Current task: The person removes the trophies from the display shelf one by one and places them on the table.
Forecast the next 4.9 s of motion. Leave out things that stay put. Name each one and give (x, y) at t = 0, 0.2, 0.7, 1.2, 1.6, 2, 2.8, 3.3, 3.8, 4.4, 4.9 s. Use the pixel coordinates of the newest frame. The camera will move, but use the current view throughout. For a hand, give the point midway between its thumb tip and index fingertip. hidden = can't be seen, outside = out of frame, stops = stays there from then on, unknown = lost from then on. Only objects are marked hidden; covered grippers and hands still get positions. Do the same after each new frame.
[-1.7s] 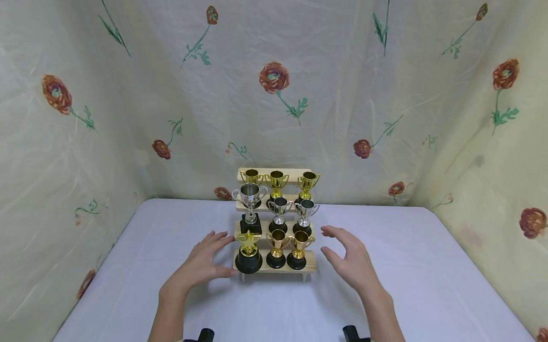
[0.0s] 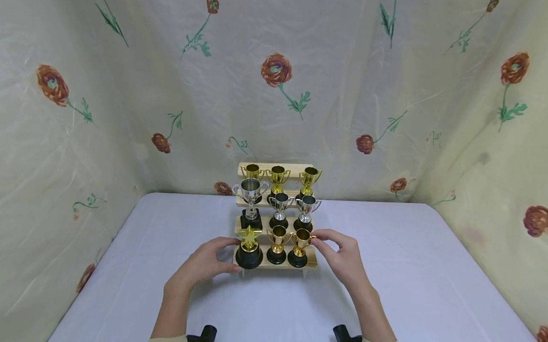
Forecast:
small bronze cup trophy: (300, 248) (300, 248) (303, 249) (312, 245) (324, 240) (327, 237) (331, 228) (329, 223) (325, 217) (323, 212) (323, 210)
right hand: (318, 232) (318, 232) (321, 232) (332, 228) (343, 225) (346, 221) (349, 212) (347, 208) (342, 202) (340, 198) (340, 196)

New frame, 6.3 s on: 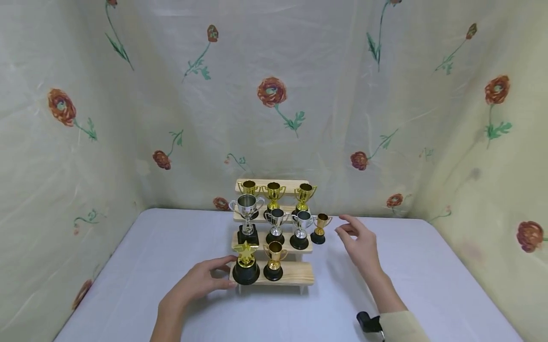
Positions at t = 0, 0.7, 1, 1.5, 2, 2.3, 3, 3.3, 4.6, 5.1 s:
small bronze cup trophy: (274, 261) (274, 261) (274, 261) (274, 261) (274, 261) (274, 261) (277, 261) (279, 261) (315, 253) (328, 245)
right hand: (344, 219) (328, 232) (315, 237) (306, 242) (298, 245) (295, 245) (296, 245) (299, 245) (333, 236) (345, 229)

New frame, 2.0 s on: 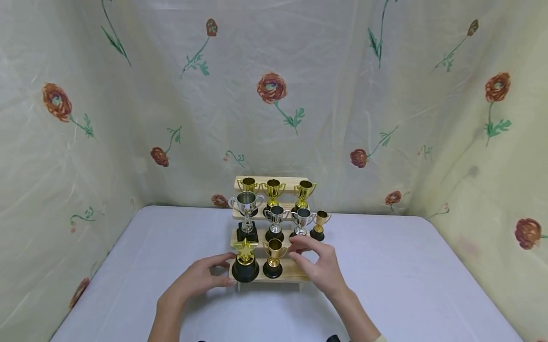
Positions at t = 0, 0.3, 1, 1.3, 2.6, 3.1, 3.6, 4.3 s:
small bronze cup trophy: (274, 258) (274, 258) (276, 259) (279, 259) (314, 251) (328, 243) (333, 235) (341, 228)
right hand: (298, 242) (295, 243) (295, 243) (299, 242) (333, 234) (344, 227) (349, 221) (355, 214)

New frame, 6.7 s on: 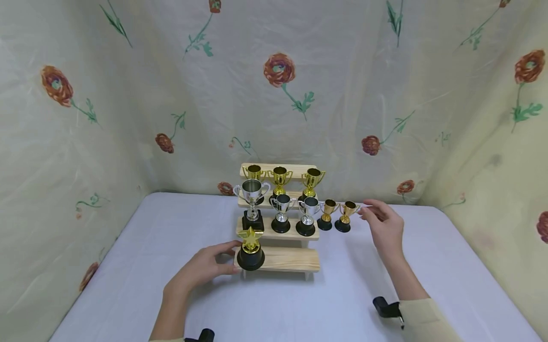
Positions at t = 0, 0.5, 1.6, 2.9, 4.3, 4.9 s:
right hand: (367, 203) (355, 199) (329, 215) (299, 226) (272, 229) (271, 232)

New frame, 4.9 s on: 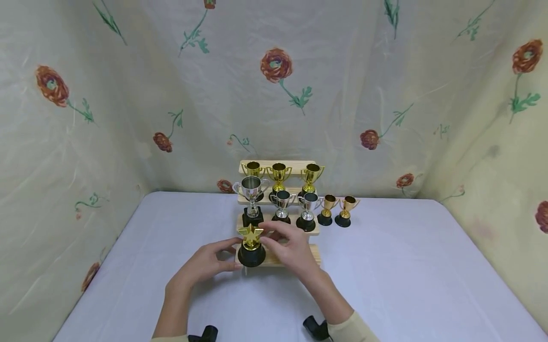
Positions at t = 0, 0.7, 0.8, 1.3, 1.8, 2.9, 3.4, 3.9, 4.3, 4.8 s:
gold star trophy: (252, 247) (254, 250) (255, 251) (259, 255) (273, 251) (314, 233) (332, 223) (341, 218) (346, 214) (355, 217)
right hand: (271, 229) (269, 233) (269, 233) (274, 233) (288, 227) (330, 209) (351, 203) (360, 198) (362, 196) (370, 198)

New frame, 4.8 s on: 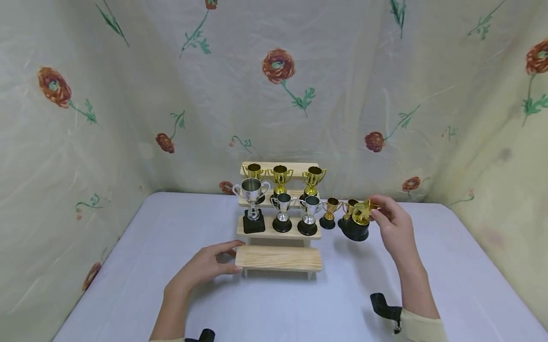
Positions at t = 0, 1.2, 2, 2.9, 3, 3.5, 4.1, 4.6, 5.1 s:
gold star trophy: (359, 220) (372, 217) (371, 218) (368, 217) (368, 217) (368, 218) (365, 222) stops
right hand: (373, 201) (384, 199) (383, 201) (380, 201) (381, 201) (383, 202) (383, 202) (377, 205) (366, 206)

